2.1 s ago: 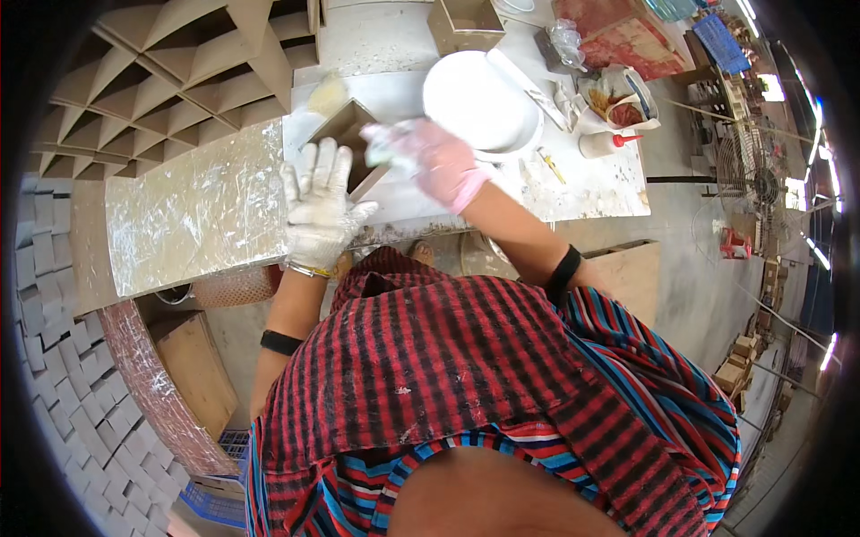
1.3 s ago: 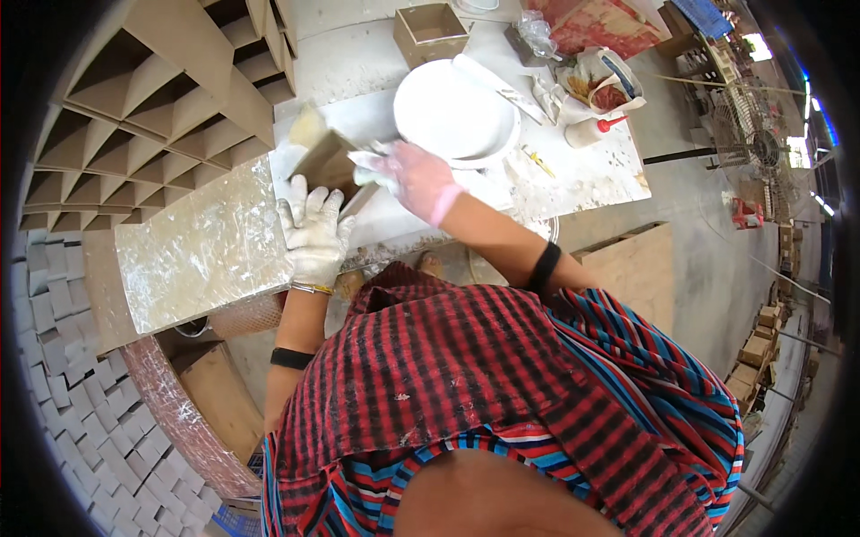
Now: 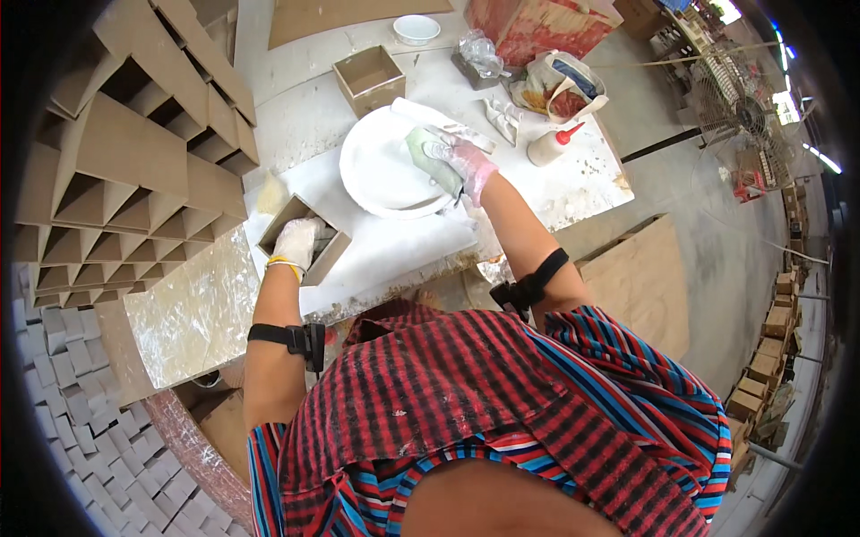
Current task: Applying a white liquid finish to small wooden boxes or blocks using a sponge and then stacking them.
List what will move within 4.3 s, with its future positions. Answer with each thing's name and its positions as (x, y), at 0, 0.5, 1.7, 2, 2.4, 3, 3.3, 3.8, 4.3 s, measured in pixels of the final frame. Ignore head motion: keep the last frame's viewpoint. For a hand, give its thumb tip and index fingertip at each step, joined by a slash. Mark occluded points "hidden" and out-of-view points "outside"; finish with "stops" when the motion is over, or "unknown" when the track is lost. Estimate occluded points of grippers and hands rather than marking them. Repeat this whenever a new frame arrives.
small open wooden box: (305, 239) (298, 237) (206, 268) (231, 252) (234, 253) (252, 251) (264, 244) (224, 245) (251, 253)
pale green sponge: (430, 156) (393, 178) (210, 254) (211, 276) (201, 226) (181, 236) (177, 221) (192, 319) (174, 306)
left hand: (319, 229)/(323, 227) (291, 234)/(292, 216) (227, 260)/(203, 230) (236, 252)/(219, 219) (196, 254)/(223, 218) (204, 244)/(228, 218) (210, 229)/(237, 215) (170, 240)/(203, 211) (180, 231)/(206, 202)
right hand: (422, 146)/(421, 135) (390, 179)/(390, 144) (227, 268)/(187, 251) (223, 277)/(180, 263) (211, 232)/(176, 216) (196, 247)/(153, 228) (194, 231)/(156, 216) (213, 298)/(168, 317) (186, 294)/(154, 295)

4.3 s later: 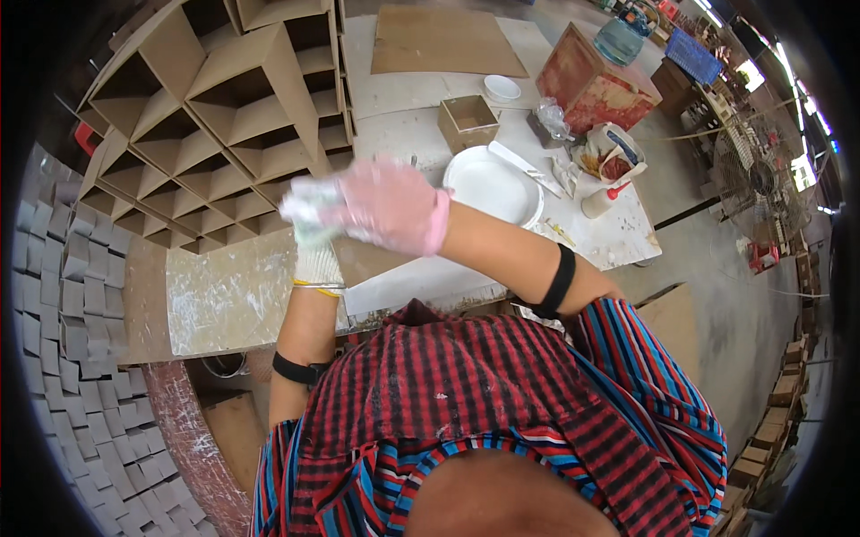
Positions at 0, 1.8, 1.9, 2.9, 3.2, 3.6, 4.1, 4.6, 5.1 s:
small open wooden box: (365, 226) (374, 237) (374, 241) (365, 210) (363, 204) (349, 196) (352, 193) (357, 207) (372, 216)
pale green sponge: (318, 224) (359, 233) (353, 218) (402, 170) (368, 246) (376, 234) (411, 193) (416, 206) (390, 182)
left hand: (303, 183)/(335, 169) (335, 208)/(356, 203) (336, 208)/(358, 203) (339, 210)/(362, 195) (336, 202)/(358, 182) (316, 188)/(342, 171) (313, 190)/(345, 168) (318, 188)/(349, 175) (337, 191)/(365, 184)
right hand: (338, 217)/(301, 207) (380, 217)/(334, 196) (377, 200)/(335, 175) (412, 187)/(388, 154) (379, 248)/(352, 214) (384, 231)/(367, 200) (400, 218)/(391, 177) (421, 205)/(397, 172) (394, 191)/(368, 165)

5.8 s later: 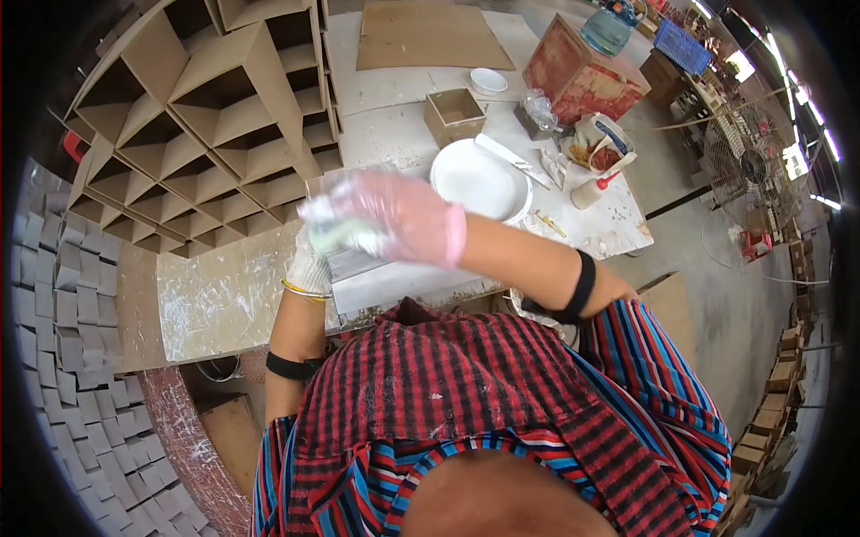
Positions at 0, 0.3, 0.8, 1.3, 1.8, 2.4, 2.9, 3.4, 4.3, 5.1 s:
small open wooden box: (360, 224) (351, 226) (354, 218) (354, 227) (361, 230) (334, 194) (344, 200) (341, 202) (363, 220) (378, 224)
pale green sponge: (341, 235) (318, 239) (332, 268) (350, 168) (330, 173) (339, 250) (330, 240) (346, 231) (355, 186) (382, 139)
left hand: (335, 210)/(346, 198) (332, 212)/(342, 205) (315, 202)/(342, 196) (311, 195)/(345, 187) (314, 201)/(339, 194) (274, 179)/(304, 168) (286, 179)/(320, 172) (289, 190)/(318, 177) (330, 201)/(348, 189) (318, 213)/(333, 197)
right hand: (343, 221)/(308, 198) (336, 221)/(299, 205) (338, 257)/(301, 240) (355, 182)/(329, 150) (335, 184)/(302, 164) (364, 251)/(332, 241) (355, 226)/(307, 222) (374, 226)/(329, 210) (367, 201)/(332, 159) (380, 134)/(376, 109)

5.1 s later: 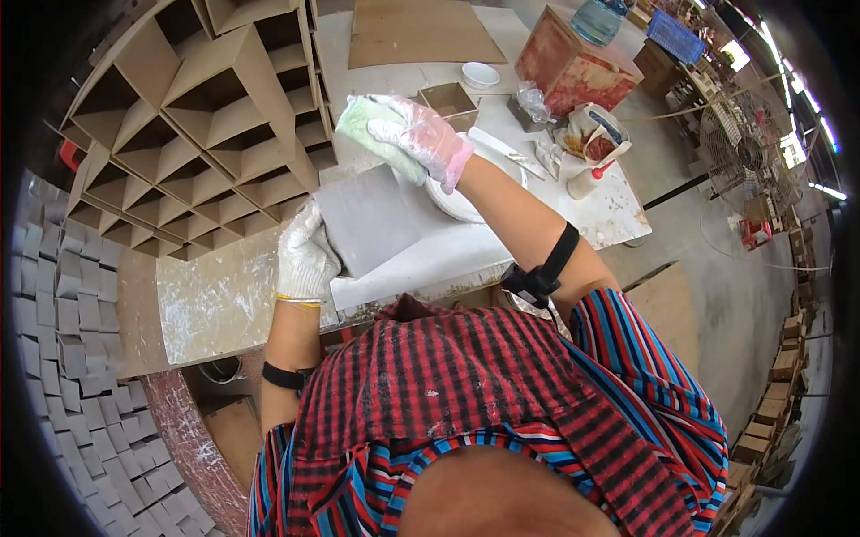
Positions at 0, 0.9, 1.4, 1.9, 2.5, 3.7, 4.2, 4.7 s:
small open wooden box: (372, 219) (319, 194) (320, 196) (311, 190) (313, 187) (355, 213) (364, 220) (349, 218)
pale green sponge: (374, 134) (341, 259) (371, 166) (375, 170) (372, 178) (354, 138) (345, 159) (338, 243)
left hand: (312, 210)/(327, 193) (338, 206)/(323, 183) (339, 183)/(325, 164) (304, 181)/(316, 163) (306, 183)/(317, 162) (344, 202)/(341, 175) (350, 205)/(354, 191) (353, 221)/(357, 203)
right hand: (370, 129)/(367, 105) (351, 252)/(323, 232) (374, 179)/(365, 133) (381, 193)/(352, 174) (379, 188)/(360, 157) (358, 159)/(328, 130) (357, 181)/(324, 157) (349, 227)/(304, 215)

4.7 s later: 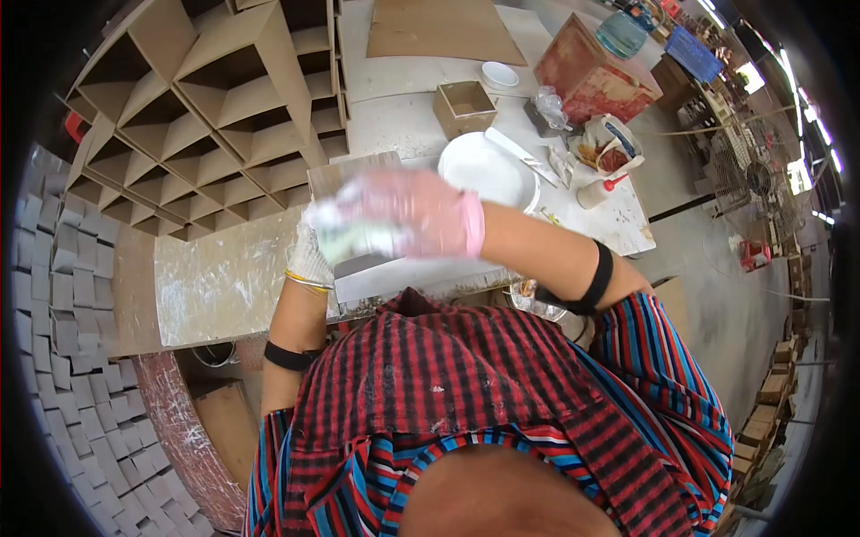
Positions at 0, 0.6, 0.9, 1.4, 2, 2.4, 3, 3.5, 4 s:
small open wooden box: (360, 212) (376, 224) (364, 223) (354, 225) (359, 229) (353, 227) (336, 215) (344, 211) (363, 207)
pale green sponge: (352, 240) (328, 199) (359, 226) (362, 245) (385, 151) (397, 140) (393, 249) (384, 236) (356, 290)
left hand: (365, 216)/(370, 197) (337, 199)/(357, 192) (353, 204)/(371, 199) (357, 217)/(360, 192) (329, 204)/(348, 191) (310, 208)/(333, 193) (346, 200)/(338, 167) (320, 187)/(338, 175) (338, 194)/(360, 187)
right hand: (364, 224)/(319, 210) (346, 208)/(309, 183) (367, 212)/(331, 188) (370, 231)/(331, 213) (386, 173)/(363, 141) (396, 165)/(380, 127) (397, 253)/(364, 220) (401, 248)/(354, 222) (360, 272)/(322, 257)

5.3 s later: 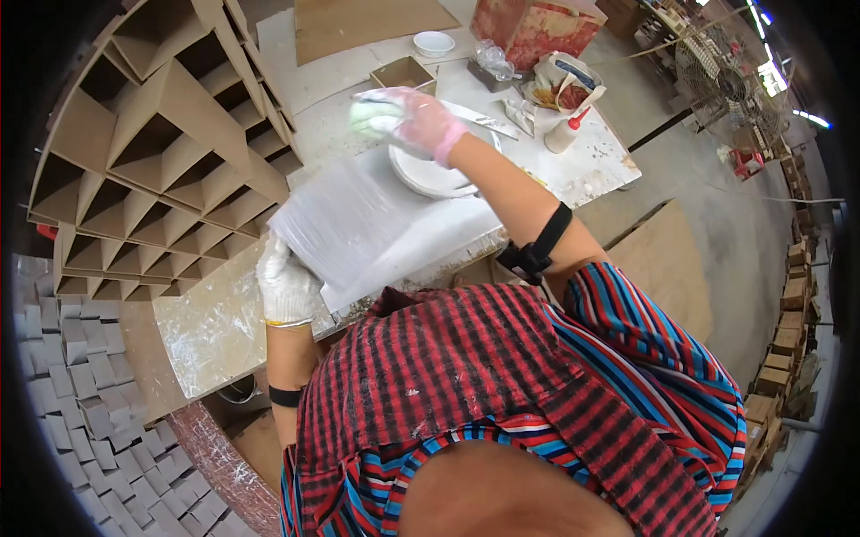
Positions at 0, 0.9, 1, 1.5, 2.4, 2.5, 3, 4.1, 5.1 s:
small open wooden box: (336, 224) (315, 237) (311, 234) (316, 220) (283, 204) (281, 200) (268, 205) (307, 220) (324, 226)
pale green sponge: (375, 118) (437, 166) (448, 161) (457, 151) (330, 173) (327, 215) (322, 181) (300, 218) (255, 214)
left hand: (273, 234)/(290, 212) (282, 258)/(293, 236) (277, 257)/(291, 234) (273, 243)/(289, 216) (265, 208)/(278, 183) (256, 208)/(274, 181) (244, 209)/(260, 179) (280, 218)/(296, 199) (284, 207)/(298, 193)
right hand: (374, 127)/(365, 100) (443, 170)/(440, 152) (444, 160)/(443, 145) (457, 129)/(440, 135) (337, 192)/(300, 167) (340, 223)/(300, 208) (328, 190)/(302, 162) (314, 229)/(277, 226) (286, 228)/(239, 213)

